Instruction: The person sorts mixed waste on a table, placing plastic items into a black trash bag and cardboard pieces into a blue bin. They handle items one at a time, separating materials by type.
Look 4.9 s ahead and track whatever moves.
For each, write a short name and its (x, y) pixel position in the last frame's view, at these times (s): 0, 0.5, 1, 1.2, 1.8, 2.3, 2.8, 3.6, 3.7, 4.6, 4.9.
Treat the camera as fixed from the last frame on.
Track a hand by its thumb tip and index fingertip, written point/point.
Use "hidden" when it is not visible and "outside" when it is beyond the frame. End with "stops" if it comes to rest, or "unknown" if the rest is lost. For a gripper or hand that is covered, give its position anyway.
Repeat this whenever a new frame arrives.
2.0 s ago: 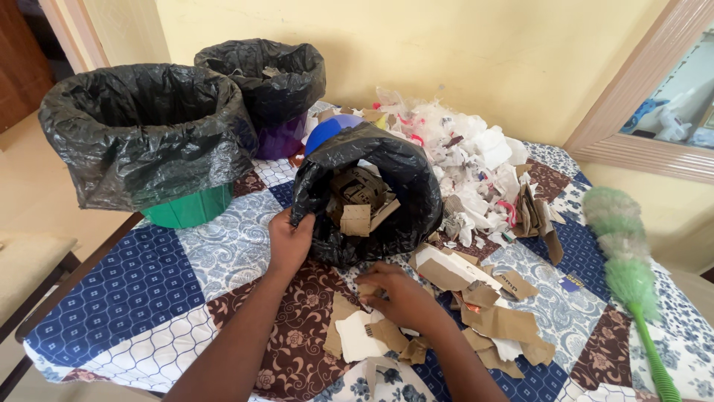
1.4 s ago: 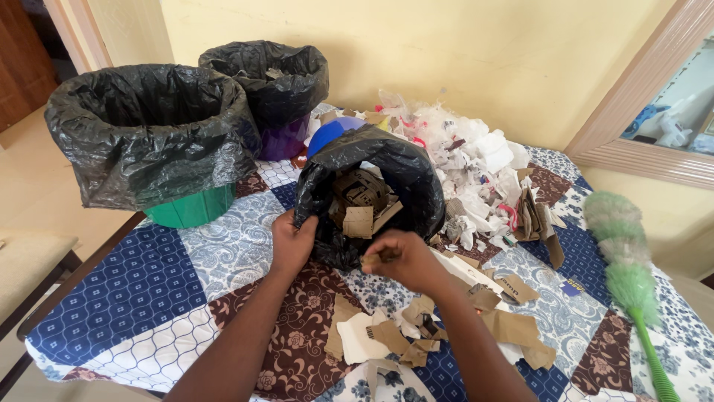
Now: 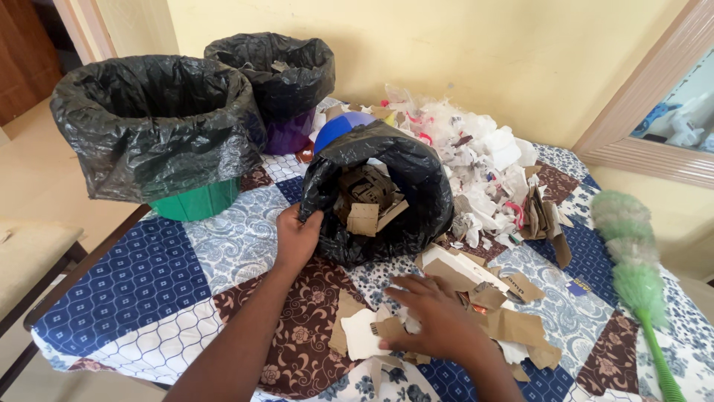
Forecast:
long white-edged cardboard piece: (460, 269) (460, 269) (460, 269) (460, 269) (454, 263) (458, 264) (482, 259) (386, 198) (371, 188) (343, 188) (349, 194)
torn white cardboard piece: (363, 334) (363, 334) (359, 305) (355, 297) stops
right hand: (380, 348)/(383, 287) (386, 400)/(407, 310) (357, 324)/(375, 281) (354, 318)/(367, 276) (444, 273)/(455, 251) (464, 282)/(476, 266) (489, 279)/(496, 265) (394, 228)/(398, 223) (377, 217)/(374, 208) (349, 222)/(349, 195) (388, 230)/(391, 223)

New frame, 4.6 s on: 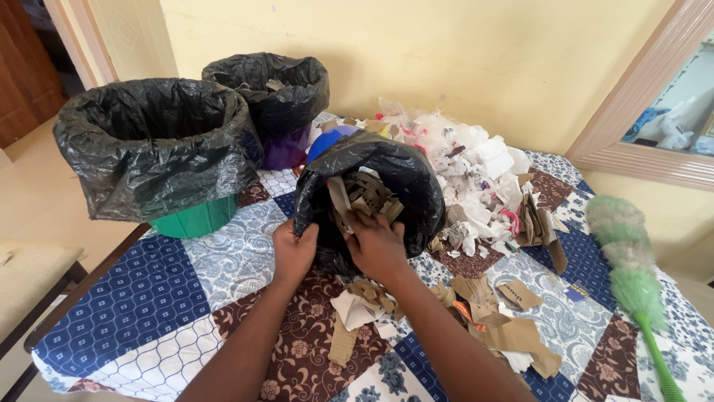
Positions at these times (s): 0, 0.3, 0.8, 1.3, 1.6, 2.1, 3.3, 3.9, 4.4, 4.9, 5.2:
bunch of brown and orange cardboard: (511, 333) (511, 333) (511, 333) (473, 328) (442, 331) (462, 340) (447, 323) (417, 292) (357, 212) (359, 202) (357, 207)
cardboard scrap with black lettering: (519, 295) (519, 295) (519, 295) (502, 289) (462, 291) hidden hidden hidden hidden (463, 304) (463, 304)
right hand: (347, 237)/(347, 211) (385, 245)/(389, 237) (556, 280)/(549, 278) (468, 308)/(476, 283) (441, 319)/(445, 288) (484, 336)/(500, 306) (458, 302)/(448, 294) (441, 273)/(433, 264) (394, 201)/(387, 197) (363, 213)/(368, 183) (356, 224)/(361, 200)

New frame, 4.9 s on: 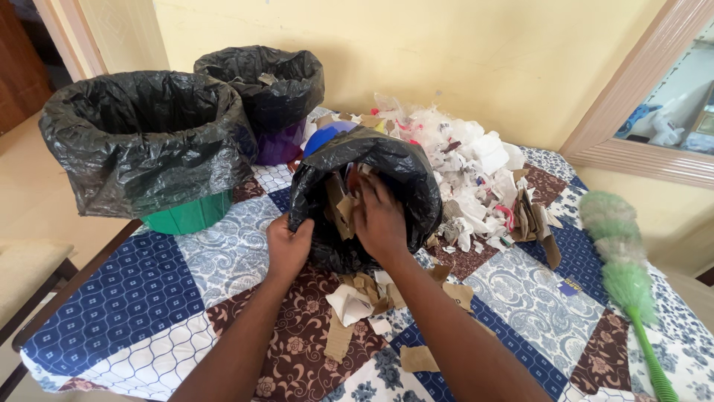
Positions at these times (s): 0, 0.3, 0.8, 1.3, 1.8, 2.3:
bunch of brown and orange cardboard: (353, 195) (350, 201) (363, 206) stops
torn white cardboard piece: (349, 304) (349, 304) (349, 304) (345, 304) (352, 287) (370, 286)
right hand: (357, 207)/(362, 177) (350, 218)/(355, 194) (355, 230)/(358, 233) (328, 325)/(349, 275) (349, 297)/(353, 275) (381, 274)/(383, 264)

